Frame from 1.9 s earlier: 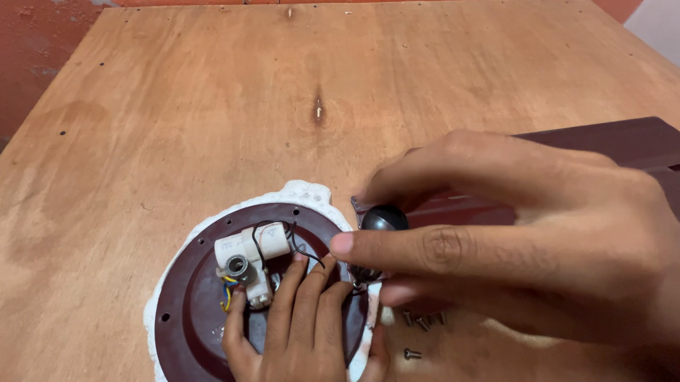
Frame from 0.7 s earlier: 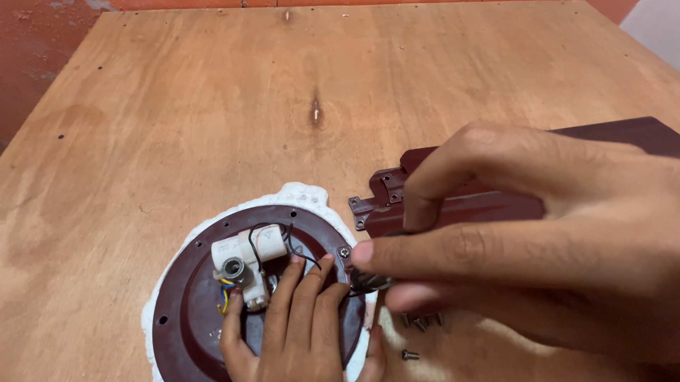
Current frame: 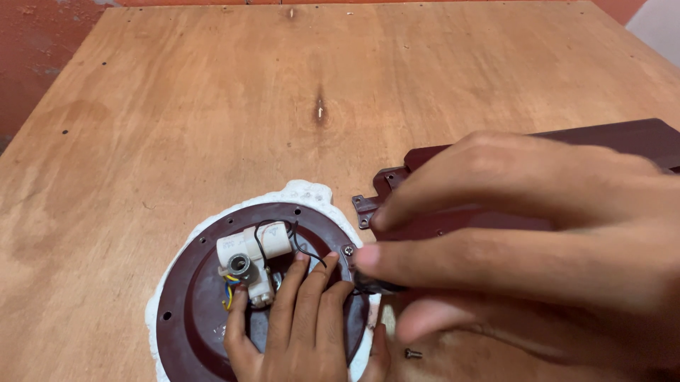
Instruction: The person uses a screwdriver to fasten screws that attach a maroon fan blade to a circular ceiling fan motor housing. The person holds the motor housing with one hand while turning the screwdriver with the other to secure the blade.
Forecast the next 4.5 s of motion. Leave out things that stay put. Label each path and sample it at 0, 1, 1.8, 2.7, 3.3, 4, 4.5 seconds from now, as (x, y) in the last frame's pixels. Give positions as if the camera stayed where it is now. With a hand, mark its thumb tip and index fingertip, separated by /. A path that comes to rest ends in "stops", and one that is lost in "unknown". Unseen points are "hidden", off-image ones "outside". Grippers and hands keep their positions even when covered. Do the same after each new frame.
black-handled screwdriver: (380, 280) (370, 275) (370, 276) (374, 271) (374, 245) (370, 275) (374, 249)
right hand: (394, 320)/(354, 252) (414, 309)/(373, 257) (397, 312)/(363, 251) (408, 294)/(378, 244) (397, 310)/(359, 258) (382, 297)/(348, 245) (394, 314)/(365, 248)

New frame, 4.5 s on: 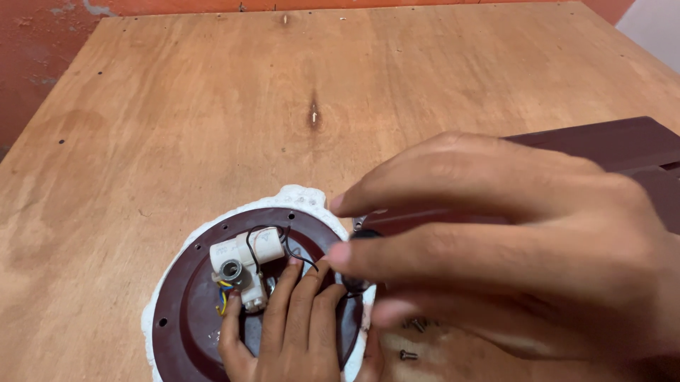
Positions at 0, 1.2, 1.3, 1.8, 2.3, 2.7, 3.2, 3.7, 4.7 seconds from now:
black-handled screwdriver: (362, 253) (364, 242) (384, 250) (379, 268) (359, 269) (355, 249) (365, 246) (381, 245) (384, 257)
right hand: (383, 316)/(354, 251) (390, 285)/(353, 246) (402, 306)/(358, 263) (406, 332)/(372, 280) (399, 280)/(353, 251) (377, 303)/(338, 260) (393, 295)/(353, 244) (392, 294)/(357, 248) (394, 289)/(364, 247)

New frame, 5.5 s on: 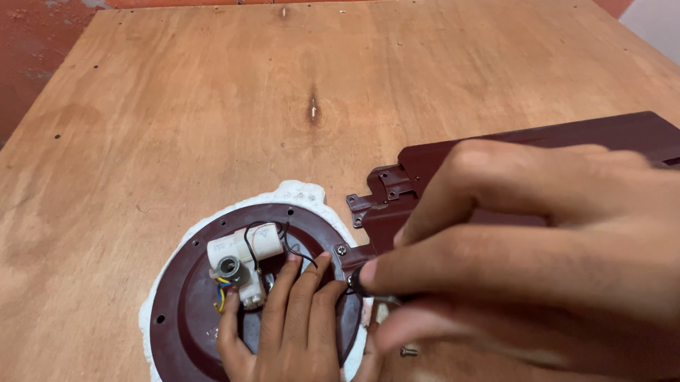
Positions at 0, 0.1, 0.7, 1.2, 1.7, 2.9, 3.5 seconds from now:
black-handled screwdriver: (374, 284) (383, 263) (388, 249) (387, 247) (374, 245) (378, 267) (370, 246)
right hand: (395, 312)/(359, 265) (401, 326)/(363, 273) (413, 288)/(371, 250) (396, 308)/(363, 264) (410, 286)/(356, 231) (404, 285)/(365, 247) (402, 295)/(345, 252)

